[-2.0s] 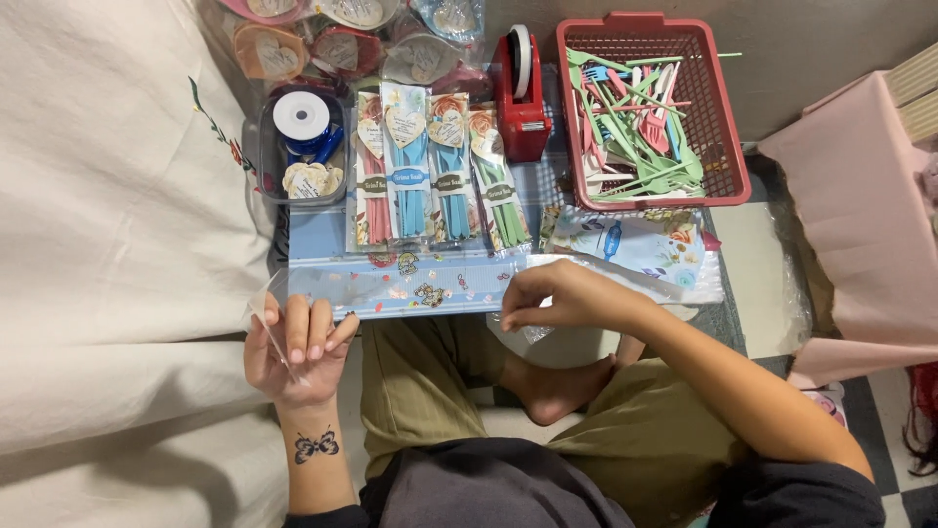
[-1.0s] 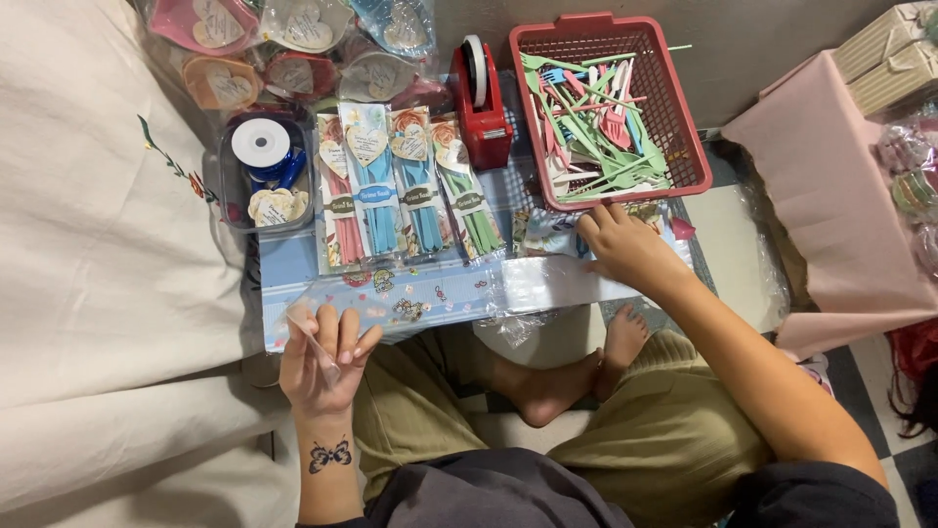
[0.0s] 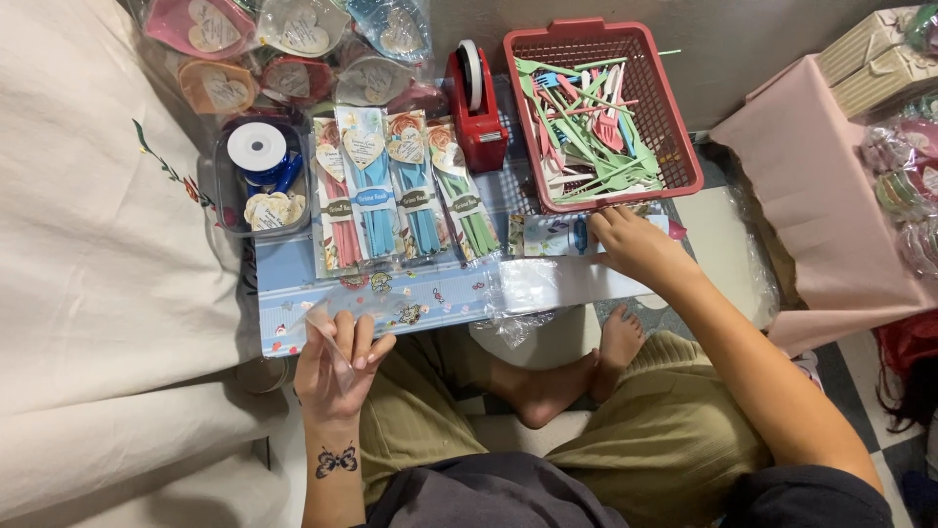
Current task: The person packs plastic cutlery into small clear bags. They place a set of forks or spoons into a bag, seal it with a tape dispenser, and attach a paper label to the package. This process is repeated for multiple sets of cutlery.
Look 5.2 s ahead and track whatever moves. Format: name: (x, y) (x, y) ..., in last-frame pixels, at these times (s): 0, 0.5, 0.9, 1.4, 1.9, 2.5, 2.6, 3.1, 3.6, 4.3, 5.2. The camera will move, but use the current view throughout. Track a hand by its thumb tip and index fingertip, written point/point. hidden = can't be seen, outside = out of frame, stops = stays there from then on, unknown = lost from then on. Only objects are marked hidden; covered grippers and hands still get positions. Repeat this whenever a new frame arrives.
clear plastic bag: (403, 308) (407, 306) (405, 307) (321, 264) (455, 253) (457, 255) (458, 253) (451, 249) (460, 247) (440, 249) (452, 250)
blue floral paper card: (589, 235) (589, 234) (591, 235) (589, 232) (554, 286) (554, 283) (554, 285) (561, 273) (558, 277) (548, 255) (525, 269)
left hand: (314, 332)/(330, 339) (317, 328)/(333, 335) (317, 329)/(333, 338) (254, 267)/(297, 272) (451, 245)/(451, 256) (448, 239)/(442, 254) (451, 240)/(444, 255) (475, 254)/(473, 265) (456, 244)/(455, 257) (487, 271)/(483, 266) (540, 289)/(528, 291)
right hand: (596, 264)/(600, 240) (596, 264)/(603, 238) (601, 265)/(605, 234) (595, 267)/(590, 247) (574, 328)/(570, 307) (577, 325)/(580, 311) (584, 327)/(590, 314) (577, 321)/(584, 300) (581, 328)/(580, 305) (569, 308)/(576, 284) (536, 321)/(546, 287)

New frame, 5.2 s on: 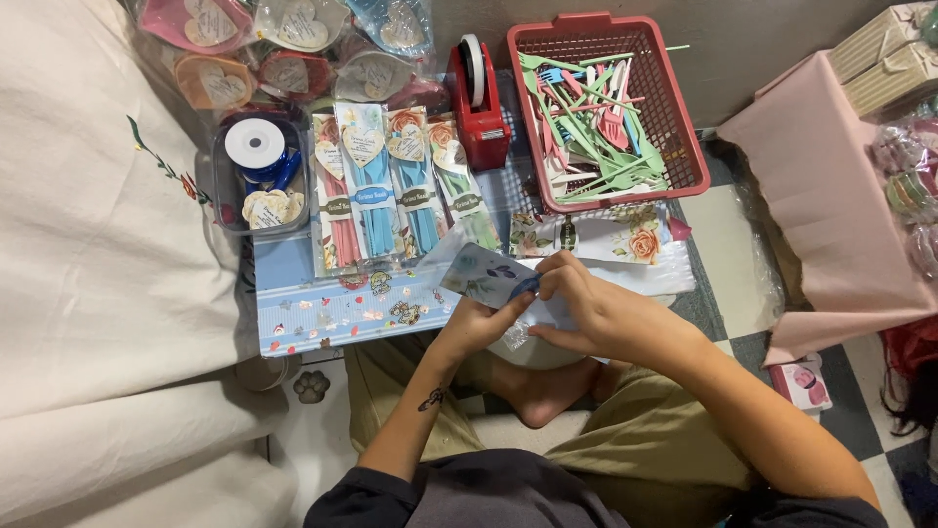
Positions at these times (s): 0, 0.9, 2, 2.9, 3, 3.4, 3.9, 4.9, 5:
clear plastic bag: (451, 255) (439, 262) (473, 268) (471, 278) (470, 280) (478, 283) (485, 275) (452, 265) (452, 267)
blue floral paper card: (525, 287) (458, 270) (471, 268) (486, 279) (485, 280) (485, 282) (482, 273) (445, 267) (445, 269)
left hand: (541, 296)/(529, 297) (491, 294)/(493, 298) (445, 280)/(443, 274) (422, 274)/(449, 271) (425, 272)/(453, 269) (476, 326)/(473, 291) (427, 266)/(461, 265) (404, 276)/(421, 284) (407, 276)/(422, 284)
right hand: (537, 329)/(548, 295) (560, 308)/(556, 282) (569, 269)/(575, 255) (557, 265)/(545, 252) (558, 267)/(546, 255) (548, 275)/(556, 267) (563, 272)/(577, 271) (611, 161)/(613, 155) (596, 170)/(605, 159)

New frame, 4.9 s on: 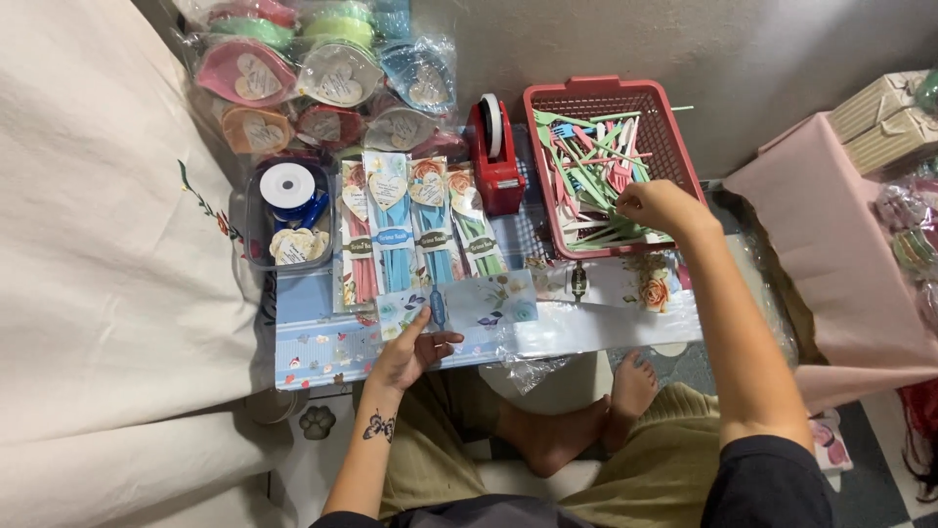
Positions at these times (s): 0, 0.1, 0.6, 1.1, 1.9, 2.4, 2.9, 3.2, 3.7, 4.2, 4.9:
clear plastic bag: (466, 302) (466, 304) (465, 303) (442, 283) (449, 285) (441, 283) (438, 282) (434, 284) (435, 285) (434, 289) (426, 287)
blue floral paper card: (459, 304) (459, 306) (456, 305) (435, 286) (441, 289) (435, 285) (430, 285) (427, 288) stops
green plastic spoon: hidden (609, 222) (621, 153) (607, 216) (526, 268) (485, 264) (467, 268) (464, 269) (471, 268) (468, 276) (434, 287)
left hand: (419, 311)/(435, 320) (422, 311)/(436, 320) (418, 308)/(433, 314) (402, 301)/(418, 307) (409, 298)/(440, 307) (405, 296)/(445, 301) (382, 290)/(446, 301) (391, 299)/(435, 298) (383, 292)/(444, 296) (380, 295)/(446, 305) (388, 303)/(434, 305)
right hand: (622, 210)/(624, 204) (607, 217)/(616, 207) (618, 162)/(625, 162) (633, 228)/(622, 223) (551, 254)/(551, 245) (530, 237)/(530, 239) (513, 244)/(511, 239) (517, 241)/(507, 234) (520, 248)/(520, 241) (516, 250)/(509, 244) (499, 254)/(494, 248)

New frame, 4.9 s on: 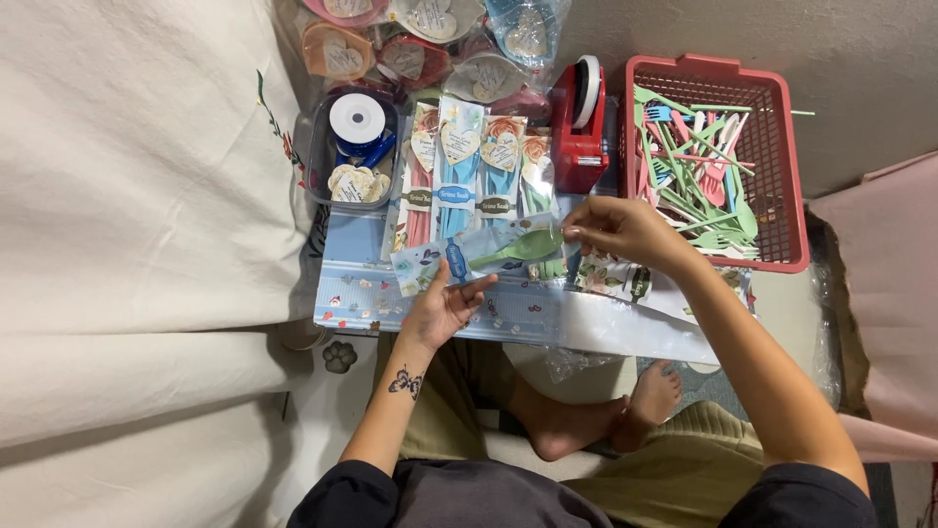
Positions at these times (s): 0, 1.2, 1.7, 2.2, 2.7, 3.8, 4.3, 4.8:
clear plastic bag: (484, 254) (489, 253) (473, 259) (508, 252) stops
blue floral paper card: (478, 257) (480, 256) (463, 260) (499, 253) stops
green plastic spoon: (495, 257) (469, 270) (449, 272) (479, 263) stops
green plastic fork: hidden hidden hidden hidden hidden (709, 187) (663, 221) (558, 249)
left hand: (439, 260)/(484, 273) (431, 254)/(471, 273) (437, 256)/(480, 274) (427, 254)/(460, 293) (426, 247)/(468, 281) (435, 254)/(476, 252) (434, 256)/(474, 248) (437, 254)/(461, 290)
right hand: (574, 236)/(569, 229) (551, 265)/(535, 262) (531, 287)/(515, 271) (654, 192)/(647, 192) (664, 181)/(668, 159) (775, 185)/(773, 179) (739, 196)/(728, 193) (616, 237)/(610, 228)

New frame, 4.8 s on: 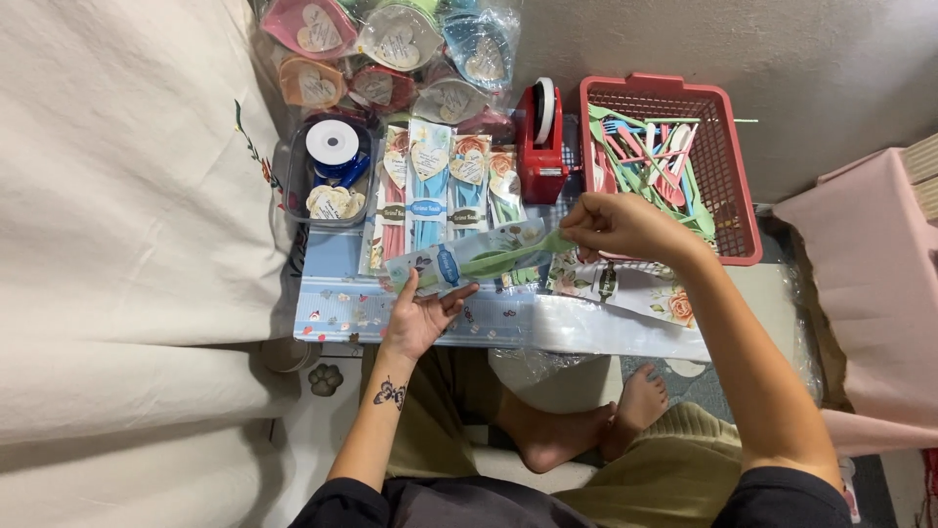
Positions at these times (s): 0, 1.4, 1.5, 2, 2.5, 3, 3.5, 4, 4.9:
clear plastic bag: (476, 257) (481, 265) (481, 267) (474, 266) (475, 256) (451, 251) (453, 251) (462, 262) (466, 262)
blue floral paper card: (469, 260) (477, 266) (477, 268) (468, 268) (467, 258) (443, 254) (446, 255) (452, 264) (458, 263)
green plastic spoon: (453, 273) (459, 280) (459, 281) (453, 277) (452, 271) (432, 269) (434, 269) stops
green plastic fork: (520, 252) (475, 276) (470, 277) (460, 275) (457, 268) (436, 266) (438, 267) (443, 276) (444, 273)
left hand: (409, 265)/(434, 299) (426, 266)/(462, 270) (427, 269)/(457, 271) (409, 258)/(440, 281) (430, 280)/(429, 298) (404, 276)/(407, 294) (405, 277)/(413, 296) stops
right hand: (572, 238)/(567, 230) (531, 272)/(548, 232) (526, 274)/(537, 233) (528, 261)/(526, 255) (563, 231)/(558, 226) (549, 216)/(547, 218) (512, 256)/(497, 240) (512, 287)/(489, 265) (638, 194)/(637, 195)

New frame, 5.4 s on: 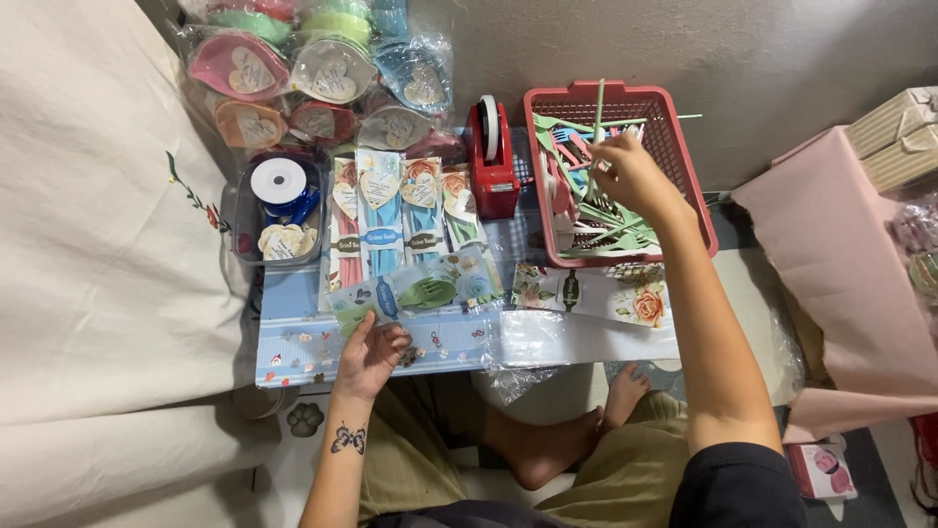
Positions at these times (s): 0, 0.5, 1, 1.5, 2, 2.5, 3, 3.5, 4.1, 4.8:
green plastic chopstick: (596, 135) (812, 49) (716, 97) (643, 119) (629, 129) (628, 122) (649, 131) (653, 60) (625, 207) (614, 221)
green plastic chopstick: (646, 120) (646, 120) (646, 120) (646, 120) (646, 120) (600, 129) (625, 133) (606, 167) (595, 222) (588, 218)
right hand: (592, 179)/(587, 155) (818, 63)/(819, 44) (711, 82)/(712, 75) (637, 104)/(631, 102) (625, 108)/(618, 114) (614, 111)/(602, 118) (628, 128)/(649, 154) (608, 146)/(590, 180) (580, 238)/(586, 232) (563, 270)/(567, 266)

